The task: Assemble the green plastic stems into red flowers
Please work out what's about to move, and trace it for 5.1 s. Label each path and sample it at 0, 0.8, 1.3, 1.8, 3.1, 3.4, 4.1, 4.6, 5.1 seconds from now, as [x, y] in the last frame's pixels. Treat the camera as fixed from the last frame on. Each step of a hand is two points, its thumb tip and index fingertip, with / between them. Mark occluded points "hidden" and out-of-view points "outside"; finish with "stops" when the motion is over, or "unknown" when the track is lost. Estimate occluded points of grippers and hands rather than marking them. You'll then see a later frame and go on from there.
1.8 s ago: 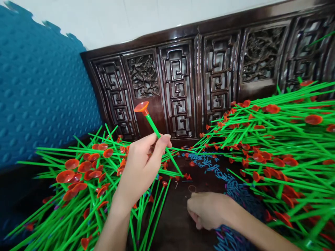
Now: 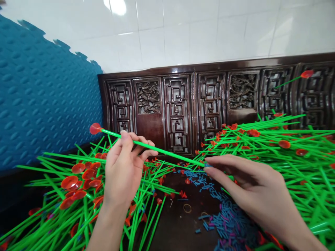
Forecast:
green stem with red cup: [149, 147] [169, 158] [190, 198] [192, 198] hidden hidden hidden hidden hidden
green stem with red cup: hidden hidden hidden hidden hidden hidden [205, 208] [179, 158] [175, 188]
small blue plastic connector: hidden hidden hidden hidden hidden hidden hidden [198, 228] [199, 213]
left hand: [132, 128]/[138, 139] [172, 151]/[109, 113] [198, 180]/[196, 185] [199, 181]/[206, 163] [135, 156]/[122, 151] [140, 146]/[127, 140] [220, 217]/[206, 212] [176, 164]/[180, 158] [173, 185]/[177, 193]
right hand: [208, 169]/[206, 165] [193, 210]/[187, 206] [187, 230]/[188, 229] [189, 231]/[182, 224] [207, 190]/[203, 193] [249, 183]/[226, 183] outside [196, 222]/[194, 228] [196, 206]/[195, 210]

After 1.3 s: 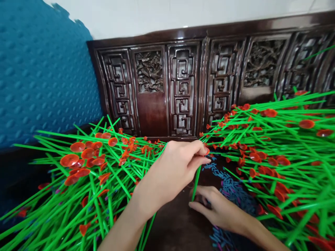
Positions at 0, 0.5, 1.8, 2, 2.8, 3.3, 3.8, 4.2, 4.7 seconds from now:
green stem with red cup: hidden hidden hidden hidden [212, 186] [188, 137] [180, 168] [187, 171] [187, 173]
small blue plastic connector: hidden hidden hidden hidden hidden [201, 201] [203, 190] [205, 179] hidden
left hand: [210, 159]/[209, 164] [210, 161]/[221, 142] [138, 134]/[123, 130] [144, 124]/[128, 118] [230, 195]/[215, 190] [185, 143]/[189, 137] [179, 165]/[183, 172] [182, 170]/[185, 175] [183, 170]/[187, 176]
right hand: [192, 203]/[191, 202] [193, 204]/[186, 198] [214, 169]/[208, 172] [260, 163]/[232, 164] [182, 240]/[199, 249] [200, 196]/[197, 201] [202, 184]/[199, 187] [207, 182]/[203, 180] [206, 182]/[203, 180]

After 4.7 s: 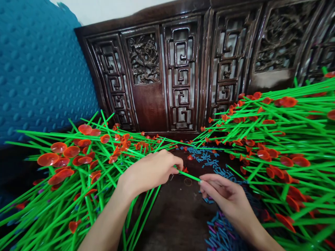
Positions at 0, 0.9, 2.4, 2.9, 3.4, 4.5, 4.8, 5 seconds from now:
green stem with red cup: [181, 172] [185, 167] [240, 187] [169, 146] hidden hidden hidden hidden
green stem with red cup: hidden hidden hidden hidden hidden [205, 212] [197, 191] [193, 170]
left hand: [176, 170]/[180, 176] [189, 142]/[191, 125] [218, 184]/[234, 184] [177, 137]/[187, 124] unknown
right hand: [201, 183]/[199, 180] [187, 206]/[190, 208] [193, 208]/[192, 210] [220, 185]/[206, 185] [238, 168]/[234, 178] unknown

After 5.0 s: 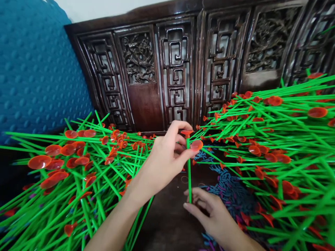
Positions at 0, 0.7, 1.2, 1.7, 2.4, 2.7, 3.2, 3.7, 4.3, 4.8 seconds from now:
green stem with red cup: [189, 167] [191, 175] [176, 158] [59, 103] hidden hidden hidden hidden hidden hidden
green stem with red cup: hidden [201, 175] [191, 197] [199, 198] [198, 189] [192, 116] [191, 103] [165, 161] [169, 160] [169, 146]
small blue plastic connector: hidden hidden hidden hidden hidden hidden hidden hidden [207, 173] [212, 148]
left hand: [197, 151]/[194, 133] [201, 163]/[198, 152] [182, 137]/[179, 119] [63, 114]/[77, 107] [185, 198]/[191, 195] [169, 149]/[179, 126] [164, 134]/[171, 123] [155, 156]/[161, 158] [159, 156]/[163, 158] [156, 144]/[167, 145]
right hand: [184, 203]/[183, 200] [192, 202]/[187, 208] [191, 192]/[187, 182] [197, 187]/[191, 189] [204, 193]/[194, 187] [196, 188]/[195, 185] [198, 192]/[198, 200] [207, 174]/[202, 174] [211, 179]/[207, 174] [215, 158]/[212, 152]

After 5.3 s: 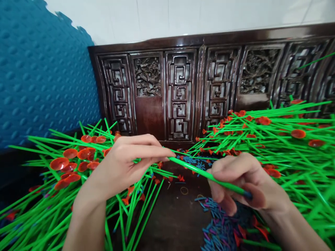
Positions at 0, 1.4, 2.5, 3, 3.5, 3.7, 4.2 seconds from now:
green stem with red cup: [188, 166] [186, 184] hidden hidden hidden hidden hidden
green stem with red cup: hidden hidden hidden [171, 184] [159, 149] [141, 133] [166, 130]
left hand: [161, 156]/[176, 159] [194, 168]/[200, 158] unknown
right hand: [255, 203]/[224, 179] [181, 204]/[184, 202] [221, 185]/[220, 184] [188, 193]/[174, 191] [183, 211]/[175, 216] [201, 190]/[196, 196] [212, 214]/[199, 209]

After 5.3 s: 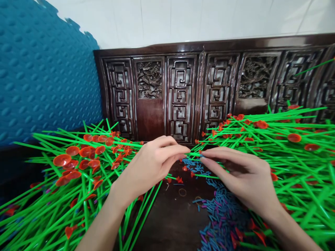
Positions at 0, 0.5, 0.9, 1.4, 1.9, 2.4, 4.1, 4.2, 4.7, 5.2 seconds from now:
green stem with red cup: [189, 154] [150, 137] [175, 141] [182, 179] [183, 192] [181, 207] hidden hidden hidden hidden
green stem with red cup: hidden hidden hidden hidden hidden hidden hidden hidden [180, 152] [168, 116]
left hand: [182, 155]/[191, 152] [181, 160]/[190, 159] [178, 141]/[170, 118] [193, 158]/[200, 143] [184, 167]/[205, 154] [179, 167]/[209, 159] [133, 141]/[131, 129] [143, 139]/[142, 129] [166, 157]/[180, 154] [157, 137]/[163, 123]
right hand: [204, 159]/[201, 158] [195, 169]/[194, 163] [185, 193]/[186, 193] [186, 204]/[189, 205] [182, 204]/[182, 202] [183, 202]/[181, 198] unknown

